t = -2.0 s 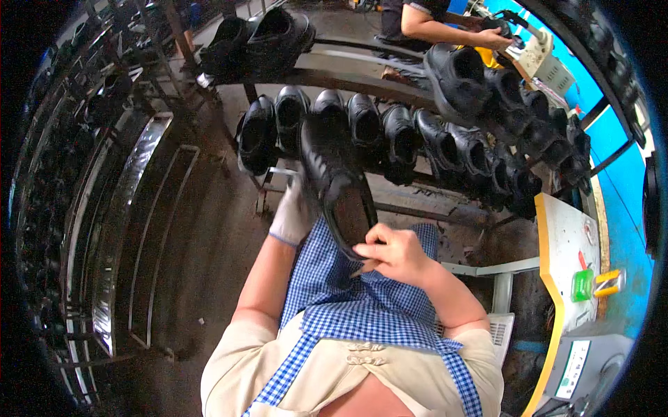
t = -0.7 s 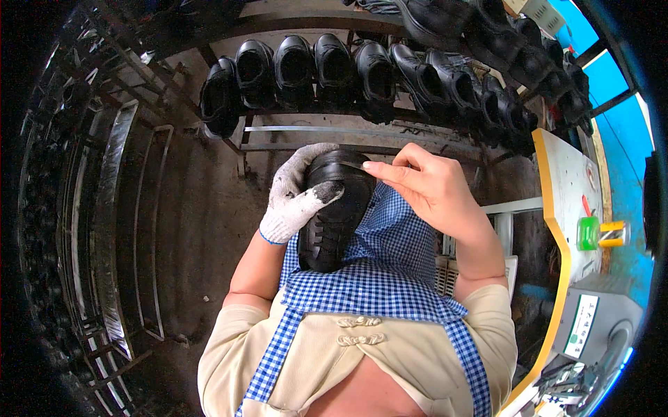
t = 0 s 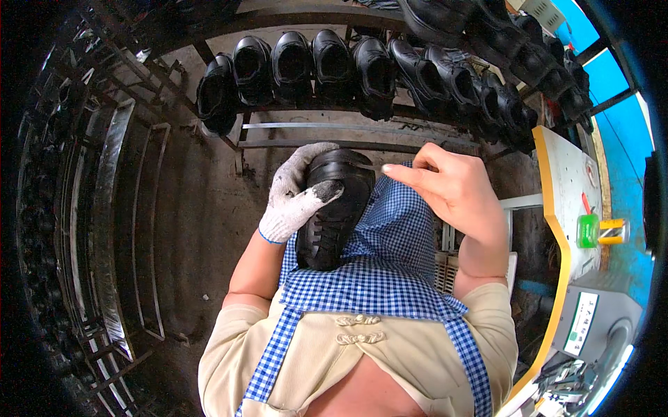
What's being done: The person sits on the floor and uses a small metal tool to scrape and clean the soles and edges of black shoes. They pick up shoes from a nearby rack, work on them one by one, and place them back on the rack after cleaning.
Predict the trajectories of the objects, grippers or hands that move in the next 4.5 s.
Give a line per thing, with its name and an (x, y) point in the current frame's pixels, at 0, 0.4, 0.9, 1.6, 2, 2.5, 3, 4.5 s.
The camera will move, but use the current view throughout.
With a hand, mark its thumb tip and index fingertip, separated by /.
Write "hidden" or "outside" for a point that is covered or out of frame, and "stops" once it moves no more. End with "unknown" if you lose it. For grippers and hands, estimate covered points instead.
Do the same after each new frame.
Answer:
small metal scraping tool: (372, 168) (376, 169) (389, 165) (371, 229) (435, 164) (438, 163) (465, 174) (399, 160)
black leather shoe: (336, 211) (337, 210) (336, 209) (296, 176) (345, 155) (356, 155) (378, 137) outside
left hand: (340, 191)/(331, 149) (344, 192)/(336, 150) (337, 191)/(330, 148) (218, 140)/(252, 117) (260, 139)/(264, 125) (267, 153)/(265, 136) (297, 151)/(282, 124) (319, 184)/(321, 169)
right hand: (414, 184)/(393, 171) (412, 181)/(393, 170) (413, 182)/(400, 164) (360, 229)/(364, 185) (409, 194)/(410, 160) (417, 191)/(407, 169) (410, 205)/(423, 167) (391, 166)/(395, 160)

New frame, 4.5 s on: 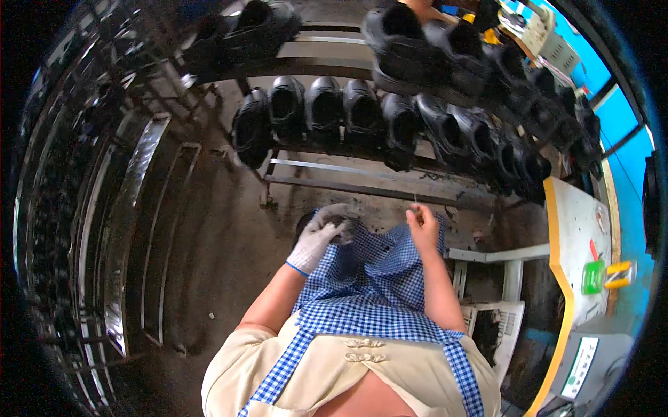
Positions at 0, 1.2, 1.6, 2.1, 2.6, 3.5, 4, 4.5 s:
small metal scraping tool: (416, 206) (365, 258) (371, 262) hidden hidden (373, 284) (396, 261) (378, 278)
black leather shoe: hidden hidden hidden (328, 27) (328, 27) (351, 260) (364, 282) (352, 261)
left hand: (341, 222)/(344, 209) (359, 253)/(362, 246) (356, 261)/(359, 256) (330, 235)/(334, 228) (308, 109)/(308, 75) (321, 247)/(325, 234) (346, 275)/(364, 266) (357, 287)/(360, 268)
right hand: (408, 212)/(413, 207) (363, 261)/(366, 256) (365, 267)/(371, 262) (390, 245)/(393, 242) (402, 234)/(406, 234) (356, 289)/(376, 255) (393, 274)/(394, 261) (385, 302)/(384, 286)

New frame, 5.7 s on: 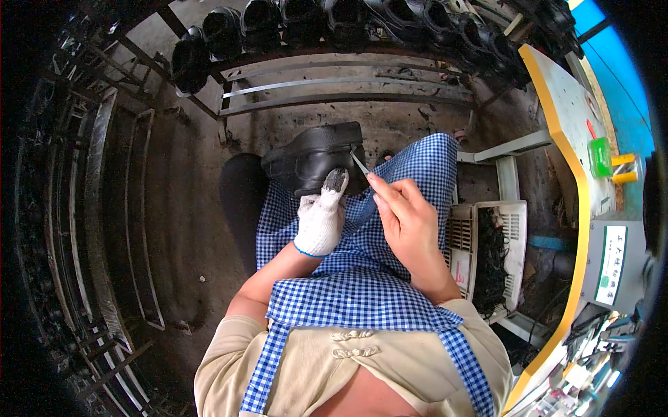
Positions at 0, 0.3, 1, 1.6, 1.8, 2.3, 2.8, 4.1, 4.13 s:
small metal scraping tool: (361, 166) (360, 164) (360, 165) (350, 151) (344, 146) (390, 171) (388, 160) hidden hidden
black leather shoe: (318, 158) (318, 158) (316, 157) (313, 154) (312, 153) (335, 165) (333, 170) (320, 147) (321, 145)
left hand: (338, 177)/(338, 166) (343, 194)/(334, 167) (339, 182)/(332, 168) (342, 180)/(333, 163) (334, 172)/(331, 162) (341, 178)/(342, 165) (346, 183)/(348, 169) (360, 249)/(361, 221) (358, 253)/(363, 221)
right hand: (376, 199)/(370, 175) (374, 198)/(369, 174) (377, 199)/(370, 176) (362, 182)/(357, 159) (357, 177)/(353, 154) (364, 168)/(366, 143) (372, 155)/(376, 152) (375, 187)/(355, 175) (376, 186)/(353, 175)

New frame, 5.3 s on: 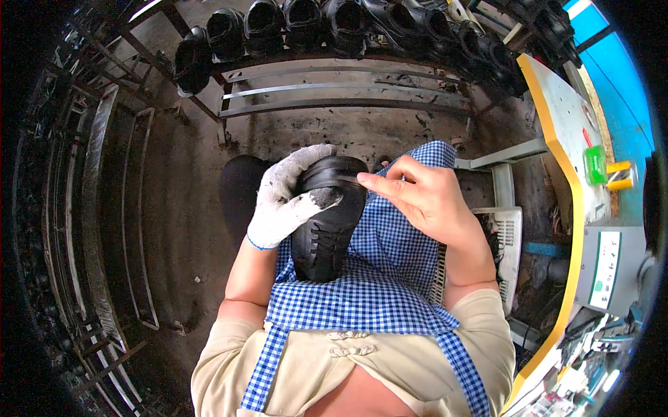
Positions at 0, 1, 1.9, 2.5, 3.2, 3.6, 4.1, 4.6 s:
small metal scraping tool: (352, 179) (369, 177) (398, 168) (343, 78) (283, 3) (282, 17) (356, 109) (354, 110)
black leather shoe: (329, 219) (327, 224) (323, 221) (300, 171) outside outside stops
left hand: (335, 203)/(329, 152) (335, 207)/(327, 157) (327, 200)/(320, 156) (237, 122)/(251, 107) (286, 138)/(291, 129) (290, 141)/(295, 131) (194, 15)/outside (205, 6)/outside
right hand: (385, 194)/(362, 177) (407, 187)/(388, 180) (395, 180)/(388, 154) (360, 203)/(333, 196) outside outside/(259, 3) (350, 114)/(344, 119) (346, 114)/(338, 121)

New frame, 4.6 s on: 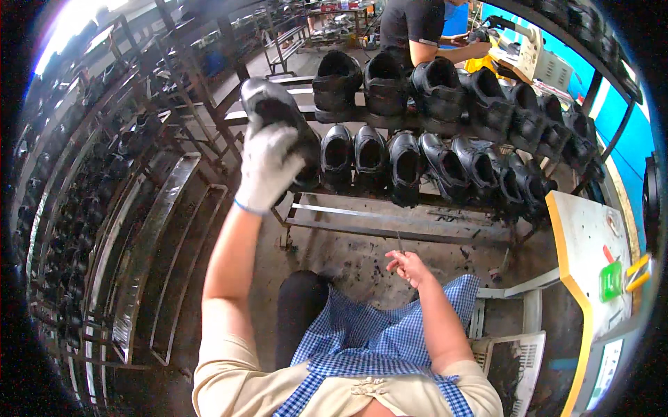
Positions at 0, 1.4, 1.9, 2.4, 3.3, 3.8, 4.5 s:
small metal scraping tool: (401, 248) (395, 300) (375, 329) (380, 334) (417, 318) (405, 326) (379, 320)
black leather shoe: (278, 120) (351, 322) (353, 339) (361, 344) (354, 333) (327, 301) (352, 337)
left hand: (295, 153)/(294, 134) (353, 307)/(350, 273) (371, 329)/(379, 298) (389, 338)/(397, 311) (364, 325)/(365, 290) (283, 261)/(296, 251) (366, 334)/(369, 298)
right hand: (394, 252)/(387, 256) (395, 307)/(392, 290) (398, 321)/(391, 316) (406, 333)/(407, 325) (406, 325)/(410, 310) (390, 332)/(396, 307) (403, 330)/(393, 322)

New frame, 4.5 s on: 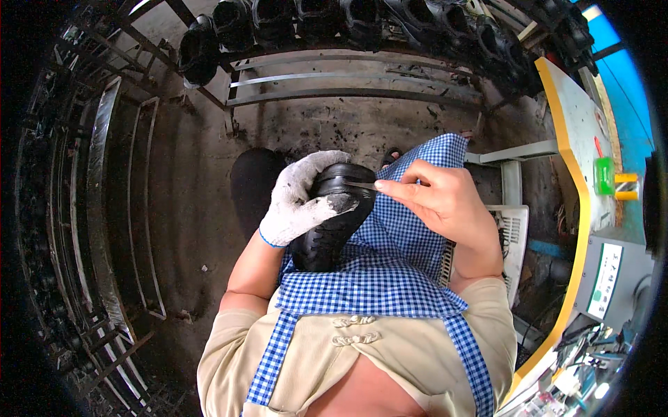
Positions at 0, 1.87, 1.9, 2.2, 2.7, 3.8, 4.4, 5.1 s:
small metal scraping tool: (364, 186) hidden hidden (414, 136) (417, 136) (353, 189) hidden hidden
black leather shoe: (332, 217) (294, 175) (296, 174) (324, 139) (324, 137) (286, 109) outside outside
left hand: (351, 209)/(343, 159) (216, 136)/(241, 120) (222, 134)/(245, 120) (236, 136)/(244, 123) (238, 141)/(254, 134) (278, 170)/(291, 140) outside (127, 3)/outside
right hand: (397, 197)/(383, 186) (353, 229)/(355, 177) (352, 227)/(355, 174) (395, 163)/(379, 152) (387, 156)/(380, 149) (332, 191)/(345, 143) (377, 139)/(379, 133) (370, 142)/(373, 141)

